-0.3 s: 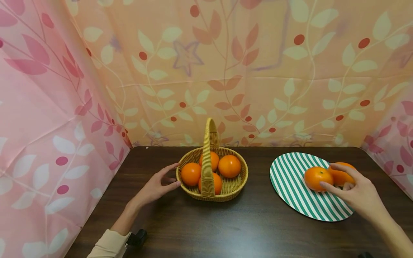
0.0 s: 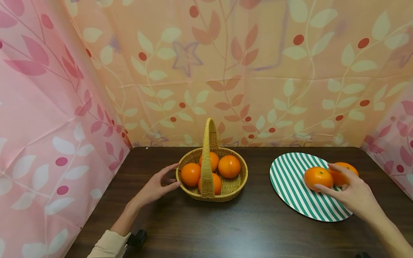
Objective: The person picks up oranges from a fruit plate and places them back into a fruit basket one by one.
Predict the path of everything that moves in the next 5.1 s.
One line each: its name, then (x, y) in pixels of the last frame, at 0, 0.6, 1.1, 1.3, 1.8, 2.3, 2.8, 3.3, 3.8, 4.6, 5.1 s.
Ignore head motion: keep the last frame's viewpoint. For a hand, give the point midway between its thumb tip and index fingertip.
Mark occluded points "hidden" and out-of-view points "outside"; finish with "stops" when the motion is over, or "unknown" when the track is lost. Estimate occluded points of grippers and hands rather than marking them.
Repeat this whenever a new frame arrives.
orange: (318, 179) (319, 179) (318, 178) (315, 176) (302, 170) (280, 165) (261, 165) (243, 168) (233, 175) stops
right hand: (324, 176) (321, 178) (320, 177) (318, 175) (304, 169) (282, 165) (264, 164) (244, 169) (234, 174) (265, 173) (294, 173)

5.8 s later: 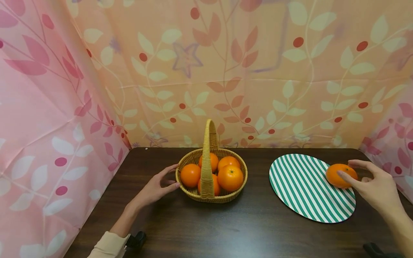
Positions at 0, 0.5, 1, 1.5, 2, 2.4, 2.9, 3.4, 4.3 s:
orange: (341, 176) (341, 176) (342, 176) (340, 174) (323, 164) (302, 157) (278, 154) (261, 152) (232, 148)
right hand: (345, 168) (350, 169) (347, 173) (343, 172) (328, 163) (307, 157) (281, 153) (263, 151) (235, 145)

